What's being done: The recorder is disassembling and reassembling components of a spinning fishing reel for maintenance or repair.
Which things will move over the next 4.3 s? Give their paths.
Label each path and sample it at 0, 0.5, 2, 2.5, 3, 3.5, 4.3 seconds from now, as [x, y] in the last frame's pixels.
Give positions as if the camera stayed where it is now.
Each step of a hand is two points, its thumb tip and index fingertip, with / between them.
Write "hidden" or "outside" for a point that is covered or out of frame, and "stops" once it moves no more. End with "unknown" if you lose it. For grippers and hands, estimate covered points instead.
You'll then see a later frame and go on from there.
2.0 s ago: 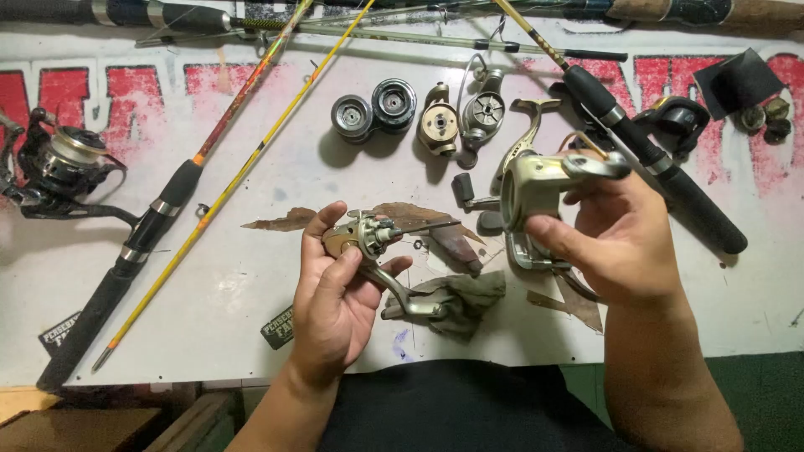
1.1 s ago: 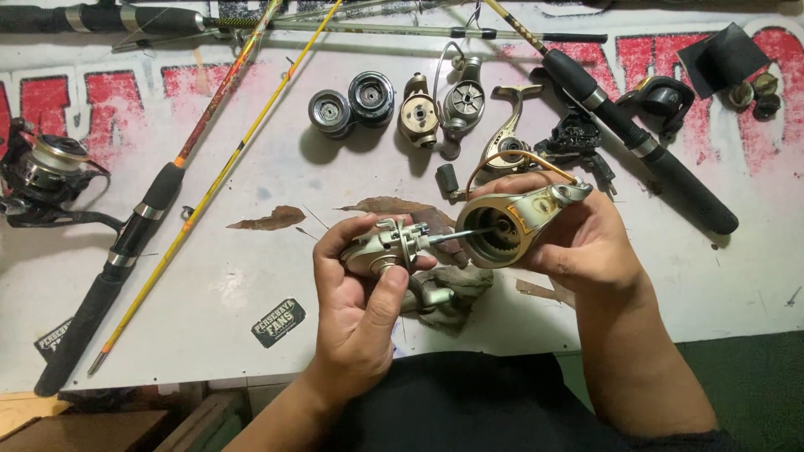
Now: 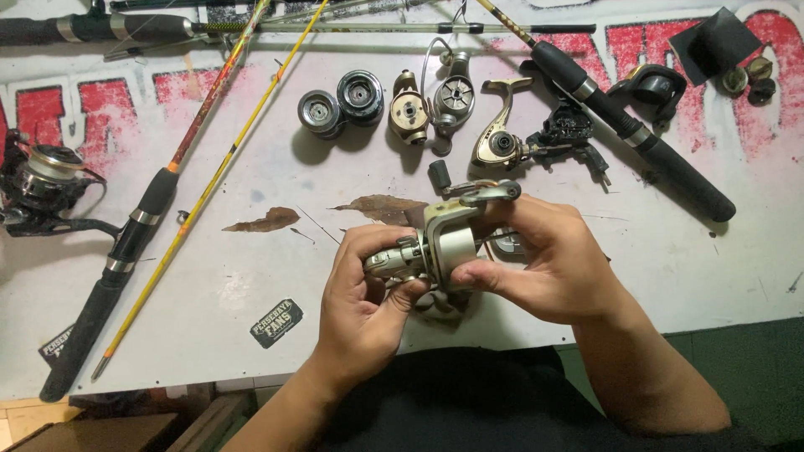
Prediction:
silver reel body with shaft and crank handle: [400, 260] [378, 258] [398, 251] [370, 248] [380, 253] [388, 262] [378, 258]
silver reel rotor with gold bail wire: [455, 241] [430, 259] [450, 242] [412, 251] [428, 253] [442, 247] [439, 248]
left hand: [419, 278]/[407, 238] [394, 278]/[392, 225] [416, 273]/[413, 228] [397, 285]/[383, 232] [403, 278]/[393, 229] [402, 283]/[399, 238] [389, 281]/[385, 237]
right hand: [458, 277]/[452, 218] [440, 289]/[441, 234] [458, 248]/[457, 234] [441, 243]/[453, 265] [445, 279]/[436, 221] [453, 281]/[443, 243] [445, 287]/[436, 221]

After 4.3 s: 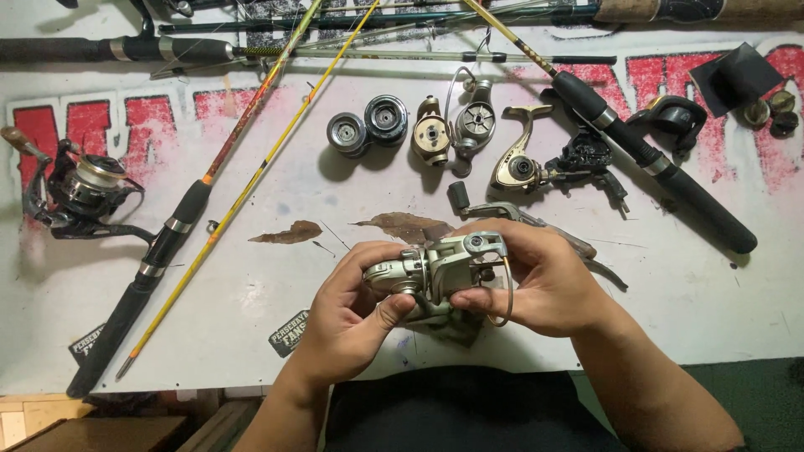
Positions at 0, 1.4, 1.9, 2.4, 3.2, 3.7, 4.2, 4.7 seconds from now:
silver reel body with shaft and crank handle: [397, 274] [417, 281] [439, 266] [428, 241] [466, 251] [461, 258] [456, 251] [451, 258]
silver reel rotor with gold bail wire: [456, 266] [474, 274] [485, 267] [479, 240] [516, 259] stops
left hand: [407, 296]/[404, 254] [436, 301]/[430, 261] [474, 308]/[453, 249] [450, 259]/[441, 224] [476, 269]/[483, 232] [492, 290]/[475, 236] [477, 282]/[475, 228] [461, 284]/[456, 238]
right hand: [461, 304]/[454, 240] [471, 316]/[465, 249] [490, 294]/[491, 255] [534, 271]/[531, 237] [537, 284]/[531, 228] [521, 273]/[531, 247] [505, 283]/[504, 227] [507, 290]/[507, 228]

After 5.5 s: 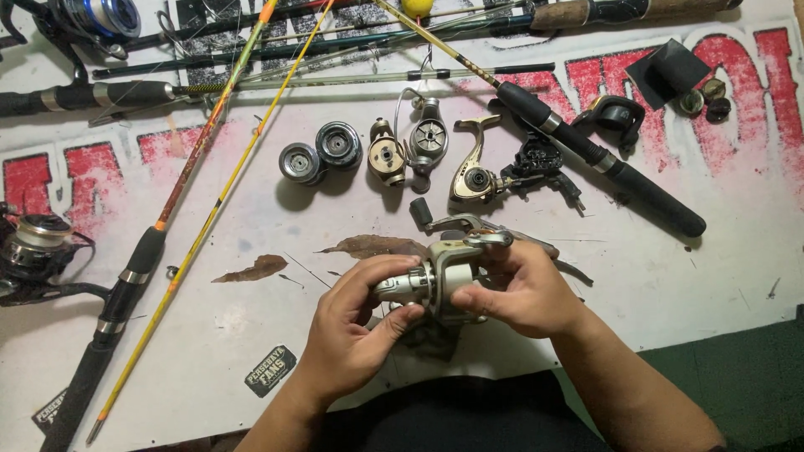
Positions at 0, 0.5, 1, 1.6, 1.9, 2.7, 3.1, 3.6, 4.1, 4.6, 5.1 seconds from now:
silver reel body with shaft and crank handle: [402, 285] [375, 272] [381, 277] [400, 288] [403, 290] [393, 291] [410, 302] [413, 303] [412, 296] [391, 293] [370, 289]
silver reel rotor with gold bail wire: [456, 274] [405, 275] [416, 282] [459, 273] [461, 272] [461, 265] [469, 260] [461, 263] [453, 264] [442, 270] [418, 280]
left hand: [417, 306]/[414, 267] [381, 293]/[390, 248] [389, 291]/[404, 245] [427, 314]/[405, 270] [428, 314]/[406, 273] [417, 312]/[392, 276] [440, 331]/[403, 287] [444, 332]/[404, 286] [439, 324]/[403, 280] [418, 314]/[394, 277] [392, 312]/[372, 278]
right hand: [458, 298]/[443, 254] [419, 314]/[433, 261] [431, 308]/[427, 260] [458, 307]/[447, 247] [458, 306]/[447, 250] [472, 299]/[450, 243] [484, 289]/[459, 234] [472, 297]/[449, 244] [468, 297]/[447, 240] [455, 293]/[438, 244] [423, 313]/[424, 263]

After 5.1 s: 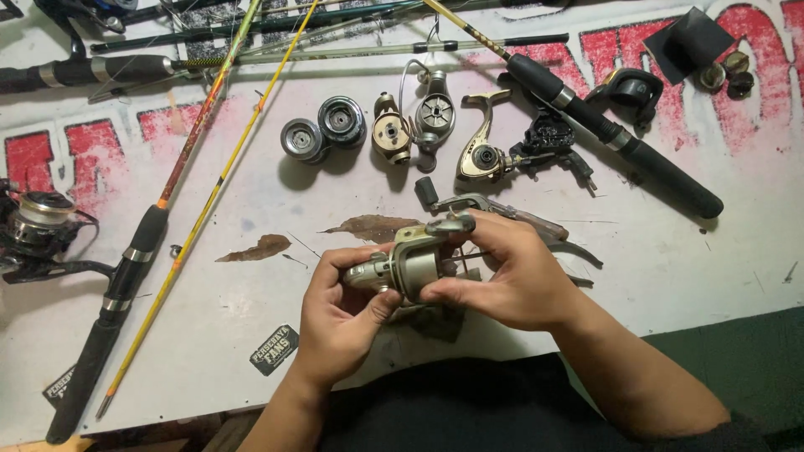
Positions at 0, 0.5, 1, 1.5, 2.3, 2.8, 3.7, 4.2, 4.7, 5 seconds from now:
silver reel body with shaft and crank handle: [372, 271] [367, 259] [369, 260] [379, 261] [384, 264] [383, 263] [386, 264] [392, 266] [376, 253] [363, 249]
silver reel rotor with gold bail wire: [420, 262] [397, 269] [399, 270] [409, 270] [413, 276] [416, 272] [427, 262] [442, 249] [485, 199] [506, 182]
left hand: [394, 294]/[374, 260] [364, 287]/[388, 228] [367, 280]/[389, 234] [376, 279]/[397, 232] [378, 276]/[401, 233] [386, 268]/[401, 234] [399, 269]/[400, 237] [410, 275]/[402, 241] [378, 263]/[376, 233] [353, 257]/[356, 228]
right hand: [424, 295]/[426, 245] [397, 316]/[403, 247] [407, 313]/[415, 247] [407, 306]/[419, 251] [401, 300]/[419, 262] [415, 293]/[434, 253] [433, 281]/[443, 231] [451, 266]/[449, 220] [499, 212]/[490, 174] [517, 208]/[497, 165]

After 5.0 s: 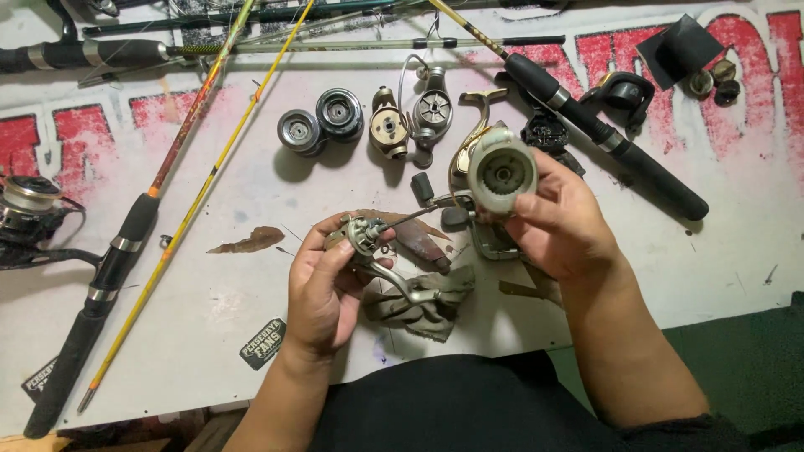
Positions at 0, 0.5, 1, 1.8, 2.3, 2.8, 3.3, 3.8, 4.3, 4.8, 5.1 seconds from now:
silver reel body with shaft and crank handle: [359, 239] [362, 235] [370, 235] [362, 249] [359, 254] [345, 260] [358, 259] [356, 255] [320, 241] [345, 244] [355, 244]
silver reel rotor with gold bail wire: [504, 173] [496, 181] [474, 189] [435, 216] [417, 232] [401, 242] [411, 236] [439, 220] [483, 181] [446, 204] [433, 221]
left hand: [349, 246]/[353, 218] [349, 241]/[355, 214] [373, 246]/[368, 217] [381, 260]/[362, 222] [377, 265]/[357, 228] [368, 279]/[353, 240] [375, 278]/[359, 243] [378, 271]/[357, 242] [319, 250]/[309, 223] [366, 260]/[341, 230] [376, 260]/[354, 227]
right hand: [515, 198]/[494, 158] [523, 173]/[486, 154] [484, 178]/[469, 166] [447, 245]/[431, 175] [426, 269]/[422, 188] [415, 275]/[400, 203] [419, 268]/[415, 197] [449, 245]/[437, 180] [464, 208]/[496, 150] [435, 227]/[450, 177] [427, 241]/[429, 195]

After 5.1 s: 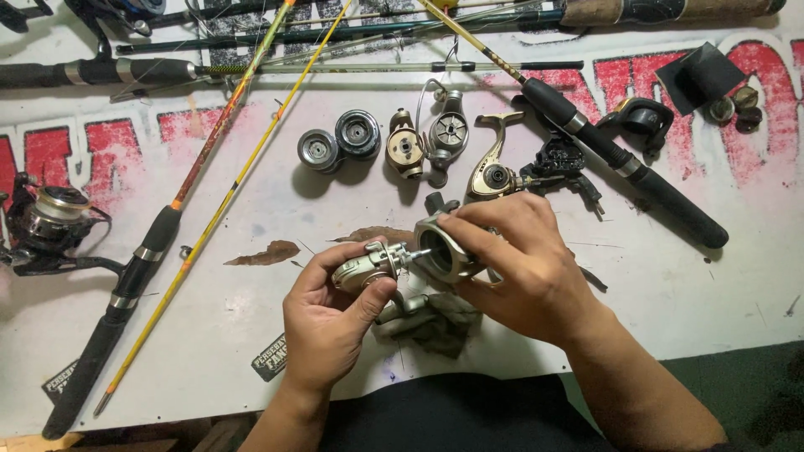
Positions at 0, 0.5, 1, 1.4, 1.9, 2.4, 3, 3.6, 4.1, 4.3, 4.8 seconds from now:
silver reel body with shaft and crank handle: [369, 267] [392, 280] [394, 274] [379, 269] [386, 267] [415, 287] [417, 296] [412, 295] [398, 290] [396, 290] [402, 299]
silver reel rotor with gold bail wire: [447, 249] [436, 269] [438, 269] [435, 270] [433, 265] [469, 262] [465, 268] [468, 267] [457, 280] [452, 286] [449, 284]
left hand: [390, 285]/[369, 250] [415, 298]/[401, 264] [406, 289]/[401, 254] [412, 295]/[388, 250] [411, 286]/[394, 253] [431, 311]/[416, 268] [436, 315]/[420, 273] [432, 317]/[409, 275] [421, 313]/[413, 271] [419, 312]/[413, 273] [421, 316]/[416, 283]
right hand: [440, 267]/[445, 223] [444, 275]/[433, 246] [450, 294]/[428, 246] [444, 346]/[431, 214] [439, 301]/[437, 244] [476, 302]/[464, 237] [477, 303]/[464, 250] [475, 311]/[457, 245] [462, 318]/[455, 255] [454, 317]/[451, 265] [456, 318]/[451, 272]

